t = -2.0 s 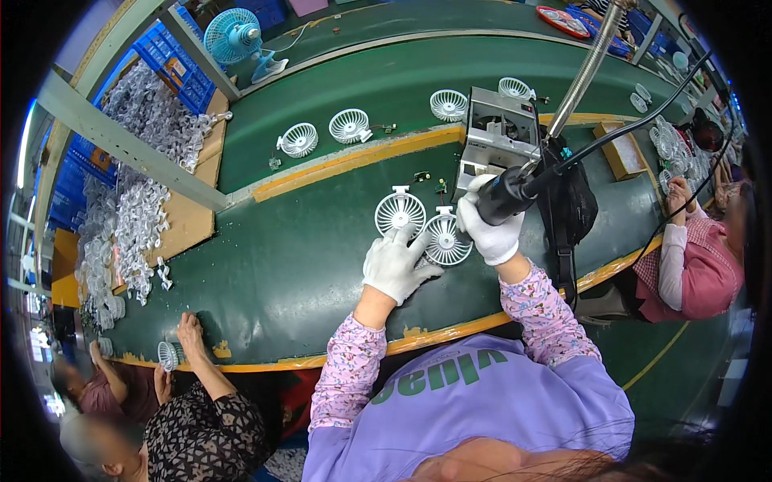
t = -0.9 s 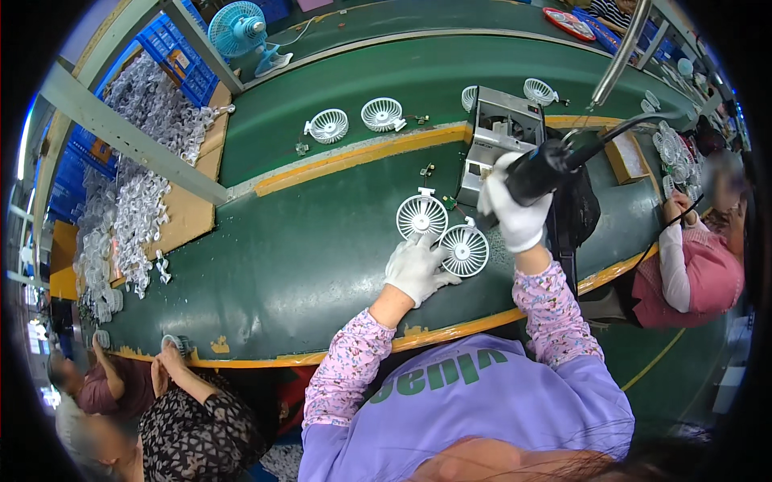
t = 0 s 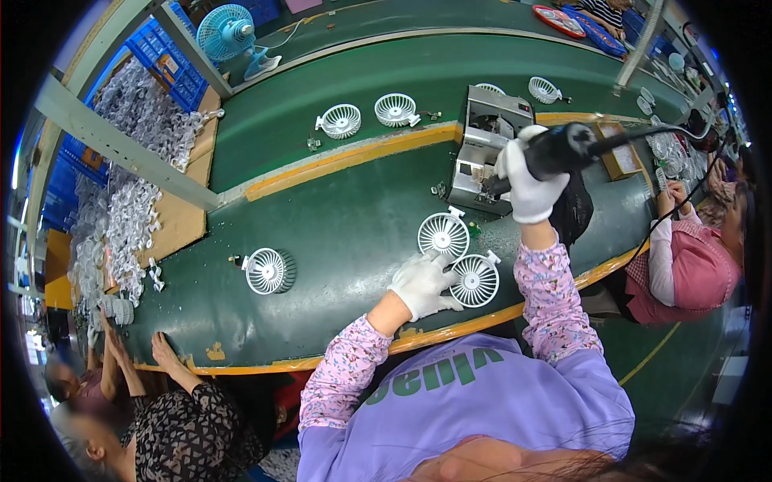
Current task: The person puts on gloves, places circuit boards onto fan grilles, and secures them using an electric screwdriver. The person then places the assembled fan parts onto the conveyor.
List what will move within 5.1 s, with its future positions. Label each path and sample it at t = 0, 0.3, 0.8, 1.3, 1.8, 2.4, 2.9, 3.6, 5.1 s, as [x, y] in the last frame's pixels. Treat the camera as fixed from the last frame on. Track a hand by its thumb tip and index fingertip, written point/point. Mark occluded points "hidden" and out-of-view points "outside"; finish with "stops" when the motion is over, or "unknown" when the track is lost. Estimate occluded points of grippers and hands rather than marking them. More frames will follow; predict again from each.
black electric screwdriver: [552, 154] [533, 173] [488, 207] [545, 138] [494, 193] [500, 179] [448, 195] [451, 190] [517, 176]
white round fan grille: [443, 237] [441, 237] [438, 237] [457, 248] [451, 250] [471, 232] [357, 116] stops
white round fan grille: [473, 280] [471, 279] [466, 282] [479, 295] [472, 297] [511, 278] [399, 94] stops
white round fan grille: [267, 270] [267, 270] [267, 270] [267, 270] [267, 270] [267, 270] [267, 270] [267, 270] [452, 238]
left hand: [456, 307]/[454, 280] [458, 307]/[454, 280] [458, 308]/[452, 282] [462, 319]/[463, 293] [461, 319]/[463, 292] [421, 287]/[417, 264] [365, 233]/[355, 215] [373, 241]/[362, 219] [442, 270]/[439, 250]
right hand: [502, 151]/[517, 138] [479, 180]/[492, 163] [447, 216]/[456, 200] [498, 139]/[511, 129] [446, 207]/[454, 191] [452, 195]/[463, 176] [419, 227]/[424, 198] [421, 227]/[422, 210] [474, 183]/[483, 167]

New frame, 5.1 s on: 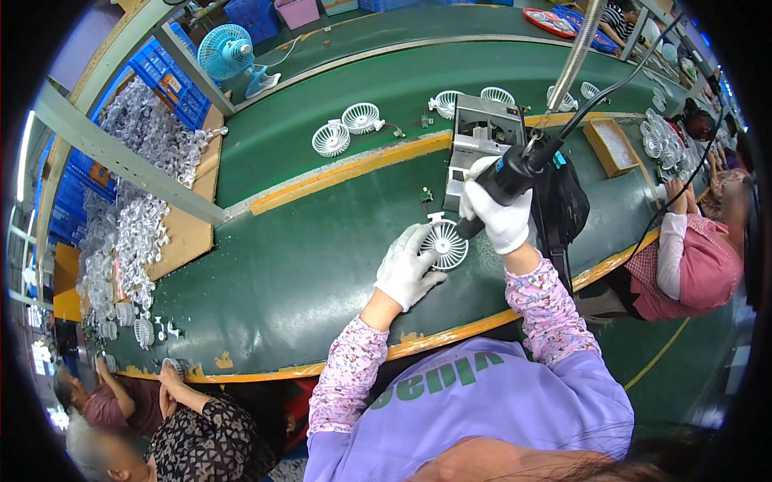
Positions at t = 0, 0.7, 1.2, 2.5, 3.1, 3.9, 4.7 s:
black electric screwdriver: [504, 181] [482, 194] [525, 156] [489, 183] [503, 180] [454, 208] [453, 213]
white round fan grille: [444, 245] [441, 246] [441, 247] [425, 260] [425, 260] [425, 260] hidden
white round fan grille: hidden hidden hidden [298, 256] [408, 254] [413, 254] [418, 259]
left hand: [441, 277]/[436, 257] [442, 275]/[428, 263] [442, 276]/[426, 264] [410, 258]/[389, 237] [420, 279]/[406, 255] [428, 285]/[415, 252] [433, 285]/[418, 237]
right hand: [462, 190]/[470, 174] [439, 213]/[446, 201] [477, 160]/[485, 146] [443, 196]/[453, 177] [456, 191]/[467, 172] [416, 224]/[423, 206] [410, 229]/[417, 207]

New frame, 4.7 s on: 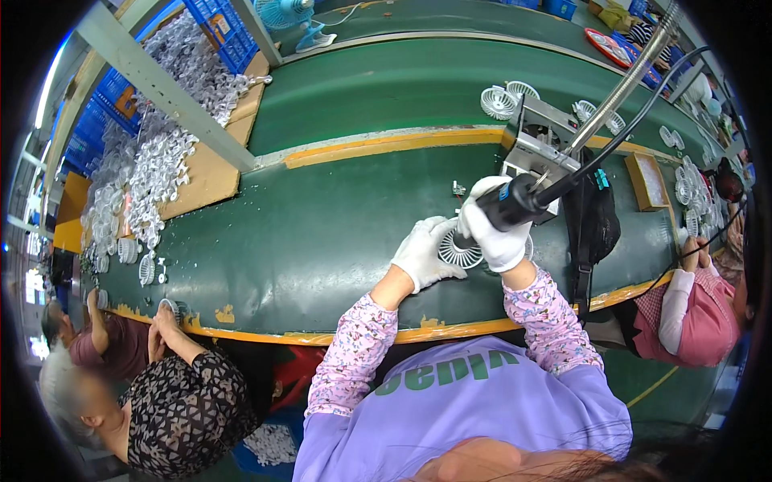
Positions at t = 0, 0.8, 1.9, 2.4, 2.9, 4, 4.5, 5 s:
black electric screwdriver: [508, 205] [593, 207] [543, 187] [544, 180] [540, 178] [565, 194] [554, 202] [562, 210]
white round fan grille: hidden [500, 274] [440, 137] stops
white round fan grille: [461, 243] [455, 252] [383, 150] stops
left hand: [461, 274]/[456, 222] [494, 286]/[498, 247] [404, 184]/[391, 175] [428, 196]/[418, 191] [425, 201]/[415, 192] [443, 200]/[434, 183] [439, 216]/[432, 193] [442, 222]/[435, 196]
right hand: [462, 211]/[474, 191] [574, 195]/[571, 178] [507, 217]/[505, 218] [504, 206]/[502, 208] [500, 212]/[499, 215] [518, 217]/[519, 220] [505, 229]/[506, 230] [509, 235]/[511, 235]

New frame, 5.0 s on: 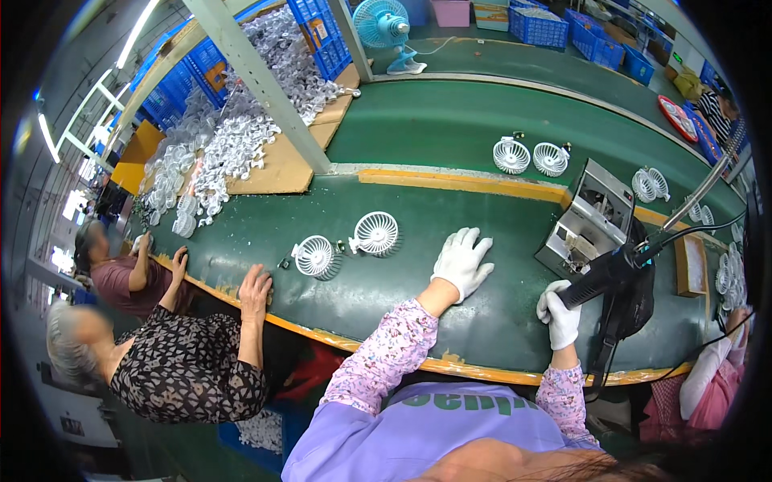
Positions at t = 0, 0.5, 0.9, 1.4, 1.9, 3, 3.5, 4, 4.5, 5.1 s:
black electric screwdriver: [601, 277] [601, 274] [603, 270] [617, 265] [630, 221] [633, 254] [604, 256] [570, 259] [636, 234] [576, 255]
white round fan grille: [315, 255] [315, 255] [315, 255] [321, 256] [488, 246] [497, 256] [504, 260] [504, 261] [523, 281] [523, 281]
white round fan grille: [376, 233] [376, 233] [382, 232] [359, 239] [521, 281] [530, 292] [536, 298] [533, 299] [540, 325] [537, 326]
left hand: [488, 266]/[488, 240] [480, 262]/[476, 234] [403, 249]/[386, 239] [373, 271]/[359, 259] [505, 310]/[497, 282] [508, 320]/[508, 292] [513, 324]/[514, 298] [515, 324]/[515, 297] [510, 348]/[522, 322] [511, 349]/[522, 323]
right hand: [547, 292]/[549, 293] [549, 291]/[551, 290] [549, 289]/[551, 288] [596, 284]/[596, 235] [592, 214]/[604, 203] [588, 237]/[604, 227] [562, 250]/[575, 239] [533, 261]/[545, 249] [599, 220]/[612, 213] [536, 257]/[548, 243]

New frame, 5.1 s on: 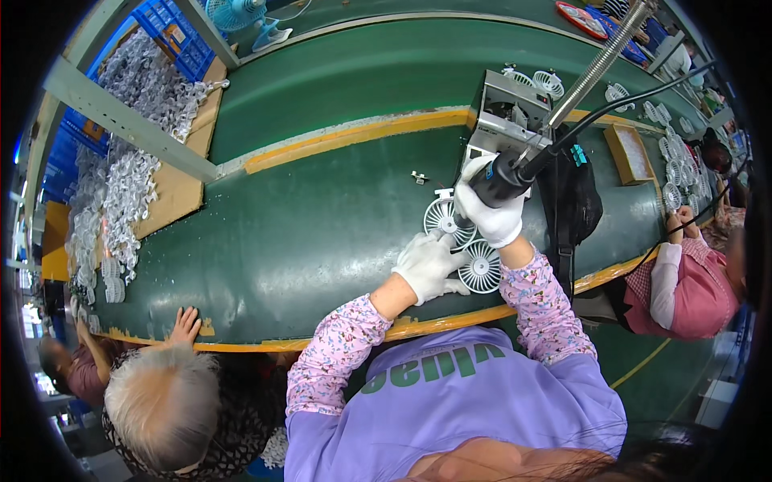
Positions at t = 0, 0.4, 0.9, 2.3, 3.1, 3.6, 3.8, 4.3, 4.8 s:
black electric screwdriver: [501, 181] [577, 155] [517, 179] [501, 179] [549, 161] stops
white round fan grille: [449, 223] [460, 227] [463, 227] [459, 223] [321, 129] stops
white round fan grille: [480, 266] [487, 274] [487, 274] [482, 273] [385, 90] stops
white work glove: hidden hidden hidden hidden [367, 189] [367, 219] [412, 189] [412, 171] [412, 171]
left hand: [463, 292]/[465, 262] [467, 299]/[471, 266] [470, 298]/[476, 264] [464, 292]/[468, 262] [392, 177]/[390, 165] [401, 218]/[408, 212] [326, 237]/[351, 177] [224, 383]/[227, 391] [258, 407]/[219, 410]
right hand: [455, 193]/[464, 175] [521, 142]/[538, 131] [468, 184]/[481, 166] [456, 190]/[467, 169] [426, 198]/[415, 197] [413, 212]/[410, 214] [418, 205]/[417, 214] stops

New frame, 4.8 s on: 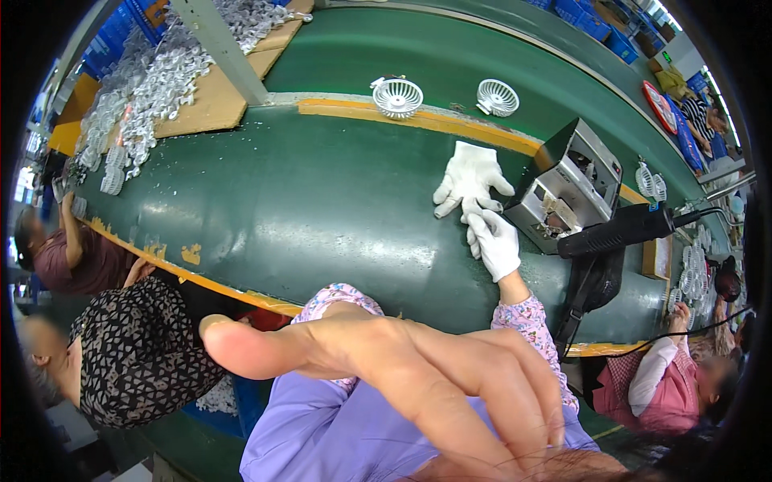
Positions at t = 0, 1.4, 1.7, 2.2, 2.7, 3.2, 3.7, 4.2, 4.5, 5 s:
left hand: [290, 422]/outside [261, 418]/outside [261, 386]/[240, 409] [221, 332]/[207, 278] [255, 351]/[317, 277] [305, 304]/[481, 196] [413, 127]/[533, 128] [427, 108]/[507, 112] [425, 110]/[504, 111] [431, 113]/[499, 114]

